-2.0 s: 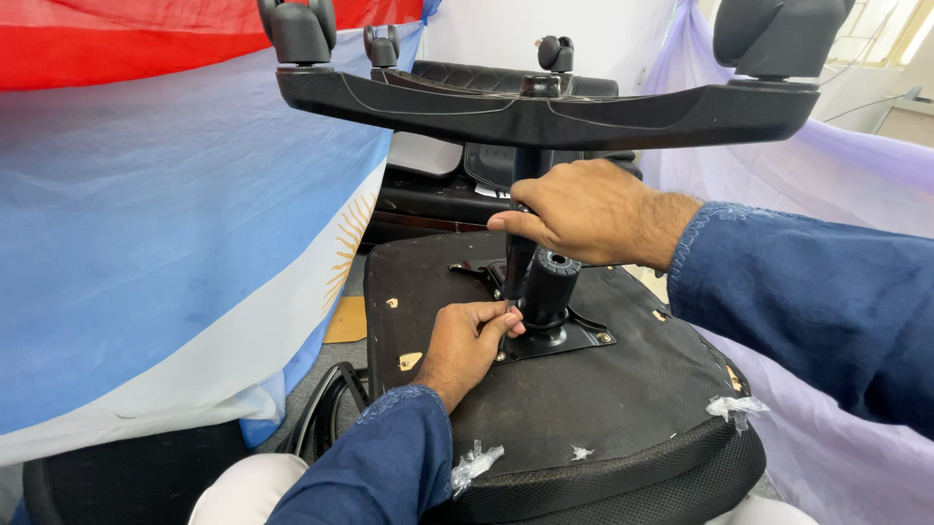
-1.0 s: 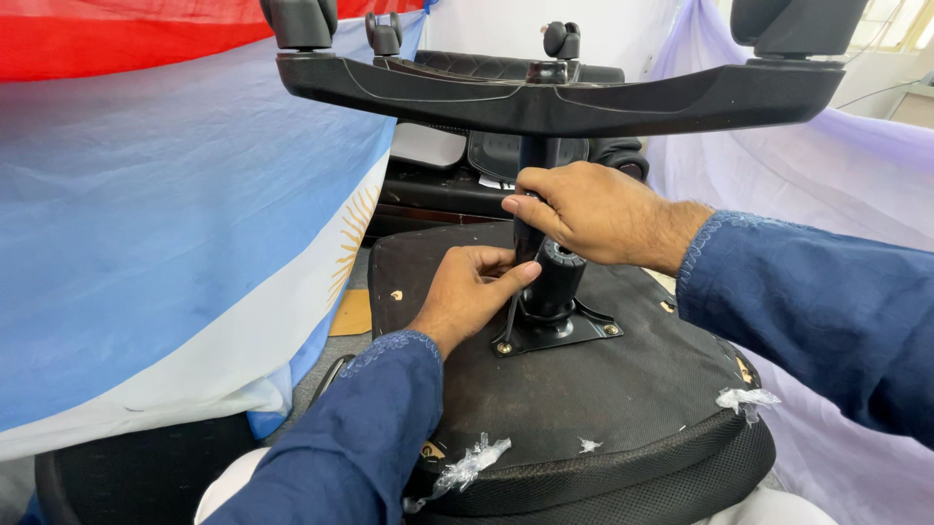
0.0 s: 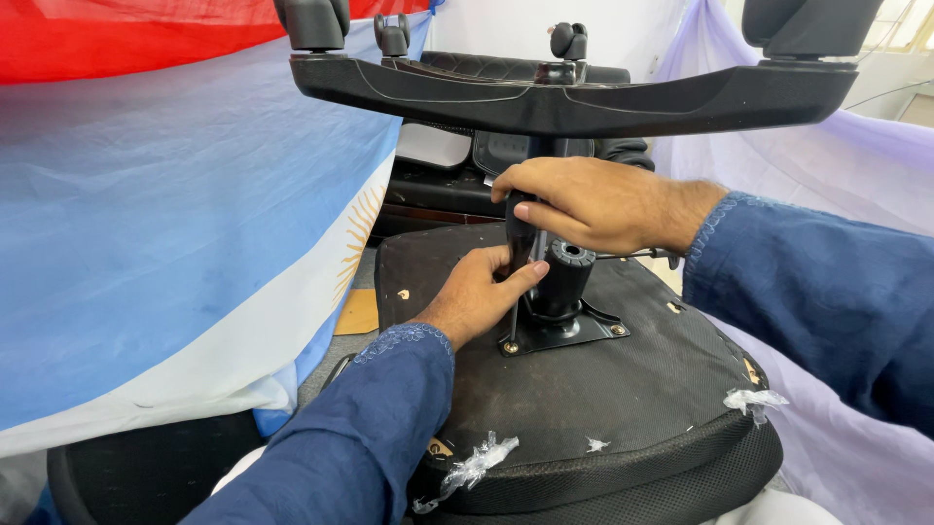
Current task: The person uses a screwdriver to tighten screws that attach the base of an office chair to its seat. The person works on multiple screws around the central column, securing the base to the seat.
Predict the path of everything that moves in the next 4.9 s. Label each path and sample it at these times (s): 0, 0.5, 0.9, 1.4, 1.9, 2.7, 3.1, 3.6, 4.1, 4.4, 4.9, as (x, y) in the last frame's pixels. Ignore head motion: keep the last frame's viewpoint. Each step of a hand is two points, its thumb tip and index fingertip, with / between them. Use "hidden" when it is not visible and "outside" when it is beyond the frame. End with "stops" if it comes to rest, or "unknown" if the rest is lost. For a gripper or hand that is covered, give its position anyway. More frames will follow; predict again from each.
black-handled screwdriver: (520, 258) (519, 253) (523, 261) (515, 258) (509, 254) (509, 253) (513, 257) (535, 235) (547, 255) (559, 263) (556, 262)
left hand: (545, 265)/(537, 275) (530, 283)/(522, 281) (536, 290)/(533, 287) (519, 282)/(523, 262) (510, 273)/(520, 262) (509, 276)/(516, 257) (500, 275)/(522, 267) (492, 327)/(490, 318) (510, 350)/(502, 343) (509, 344)/(499, 347) (514, 339)/(503, 345)
right hand: (516, 212)/(500, 193) (496, 211)/(513, 200) (511, 197)/(492, 177) (518, 198)/(493, 184) (506, 206)/(490, 170) (504, 227)/(494, 171) (499, 252)/(518, 180) (524, 227)/(531, 202) (532, 250)/(541, 230) (550, 249)/(556, 236) (546, 250)/(551, 237)

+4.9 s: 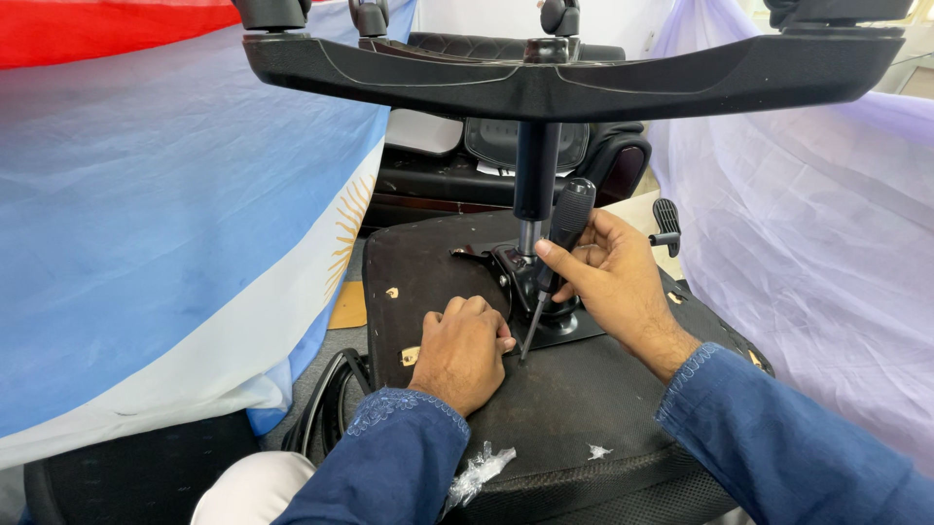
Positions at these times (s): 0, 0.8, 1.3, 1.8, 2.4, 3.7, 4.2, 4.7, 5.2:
black-handled screwdriver: (556, 260) (533, 250) (526, 253) (517, 257) (514, 259) (520, 250) (525, 251) stops
left hand: (513, 340)/(502, 346) (493, 350)/(496, 342) (493, 356)/(499, 346) (490, 354)/(496, 344) (518, 321)/(511, 316) (517, 319)/(521, 322) (518, 321)/(523, 327) (520, 323)/(525, 335) (521, 323)/(523, 322)
right hand: (545, 247)/(550, 234) (521, 243)/(527, 219) (510, 250)/(516, 228) (513, 262)/(504, 222) (493, 267)/(492, 220) (506, 260)/(498, 207) (511, 255)/(504, 206) (508, 268)/(513, 230) (508, 281)/(533, 231)

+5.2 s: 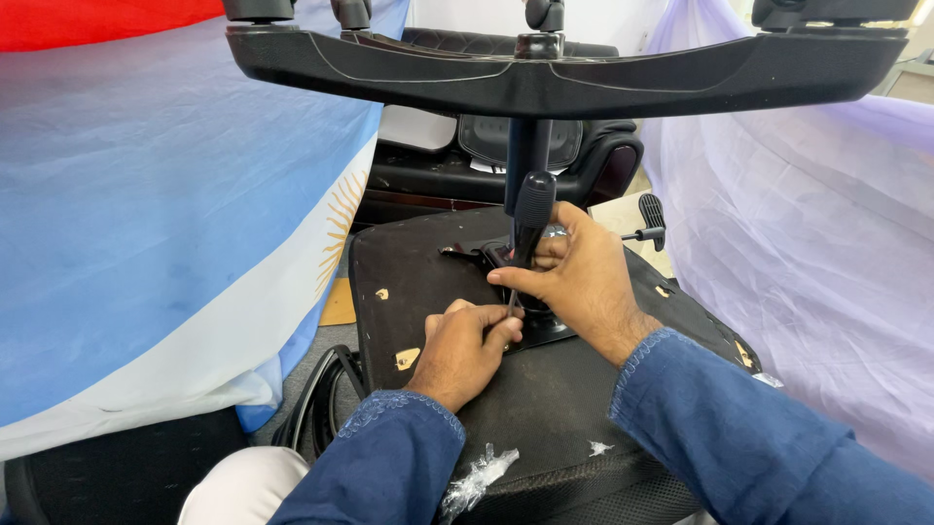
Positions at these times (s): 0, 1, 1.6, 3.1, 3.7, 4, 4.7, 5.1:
left hand: (515, 323)/(517, 322) (521, 321)/(516, 335) (519, 320)/(517, 332) (518, 319)/(528, 323) (522, 315)/(529, 334) (522, 315)/(528, 338) stops
right hand: (501, 281)/(526, 230) (503, 272)/(513, 239) (506, 266)/(490, 222) (509, 270)/(503, 225) (517, 266)/(502, 215) (502, 263)/(502, 217) (512, 271)/(498, 203) (513, 262)/(504, 213)

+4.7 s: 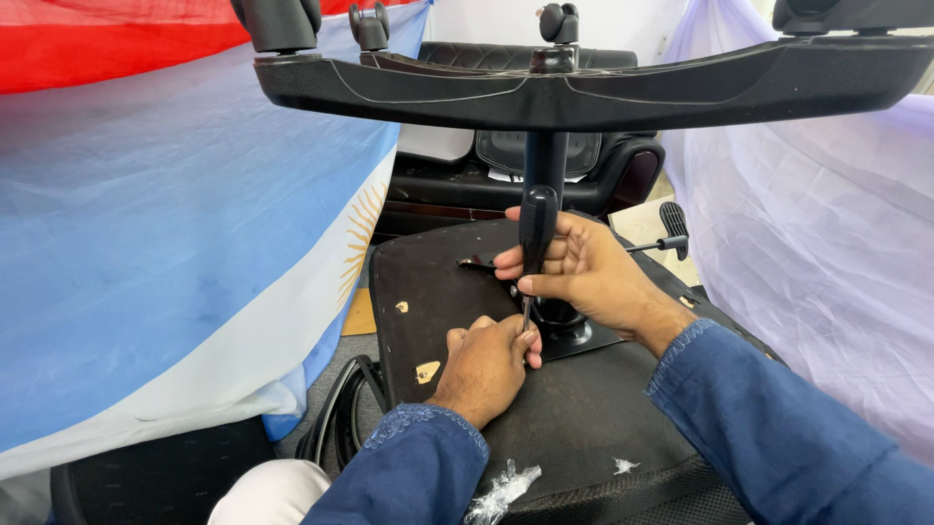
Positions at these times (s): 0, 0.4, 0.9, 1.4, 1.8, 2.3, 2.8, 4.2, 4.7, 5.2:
left hand: (533, 333)/(541, 357) (532, 332)/(542, 357) (533, 333)/(543, 351) (534, 337)/(543, 352) (533, 338)/(542, 353) (538, 330)/(536, 336) (536, 331)/(541, 334) (538, 333)/(537, 347) (538, 335)/(540, 352) (536, 335)/(537, 356)
right hand: (523, 286)/(508, 218) (524, 277)/(514, 227) (529, 289)/(517, 224) (536, 283)/(512, 227) (525, 284)/(514, 232) (519, 290)/(516, 247) (535, 282)/(535, 230) (526, 287)/(511, 235) (523, 287)/(530, 236) (525, 289)/(537, 254)

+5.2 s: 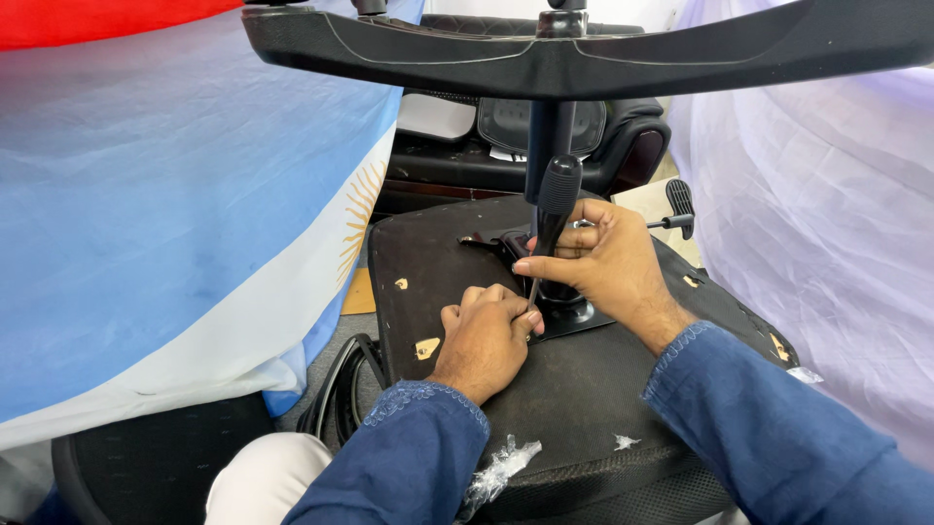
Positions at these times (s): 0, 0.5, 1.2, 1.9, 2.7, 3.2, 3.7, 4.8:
black-handled screwdriver: (547, 239) (533, 238) (538, 239) (563, 217) (560, 230) (546, 235) (544, 235) (528, 235)
left hand: (539, 314)/(539, 335) (538, 313)/(537, 338) (536, 317)/(536, 343) (510, 334)/(516, 326) (513, 328)/(524, 322) (508, 322)/(521, 315) (514, 330)/(518, 325) (528, 306)/(526, 306)
right hand: (529, 267)/(541, 231) (541, 251)/(516, 202) (533, 259)/(518, 210) (546, 234)/(550, 205) (543, 247)/(544, 214) (531, 253)/(533, 219) (529, 257)/(532, 222) (531, 251)/(516, 197)

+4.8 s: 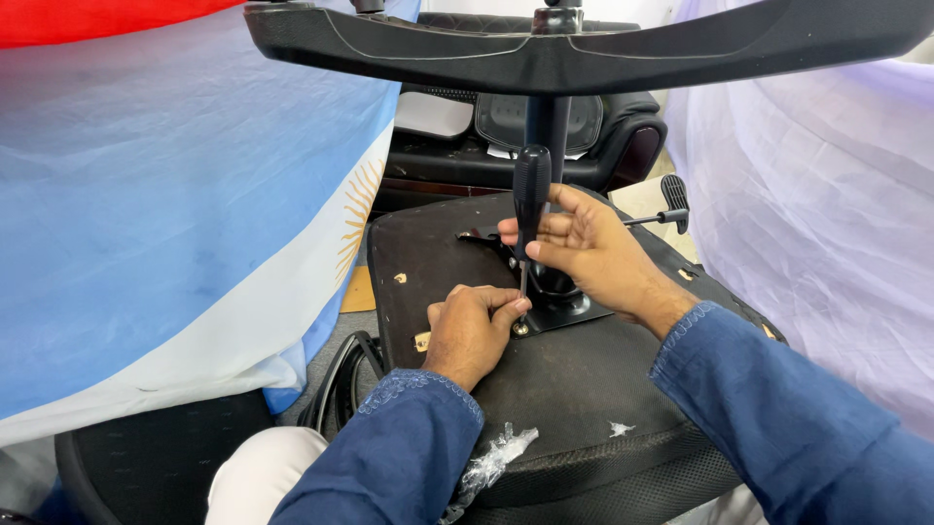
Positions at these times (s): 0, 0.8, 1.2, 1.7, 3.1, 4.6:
left hand: (527, 302)/(525, 303) (526, 305)/(531, 310) (527, 307)/(533, 311) (527, 309)/(533, 318) (528, 312)/(533, 325) (526, 307)/(535, 317)
right hand: (530, 247)/(515, 193) (530, 258)/(530, 203) (533, 245)/(521, 196) (518, 257)/(529, 196) (516, 247)/(516, 195) (532, 248)/(533, 199)

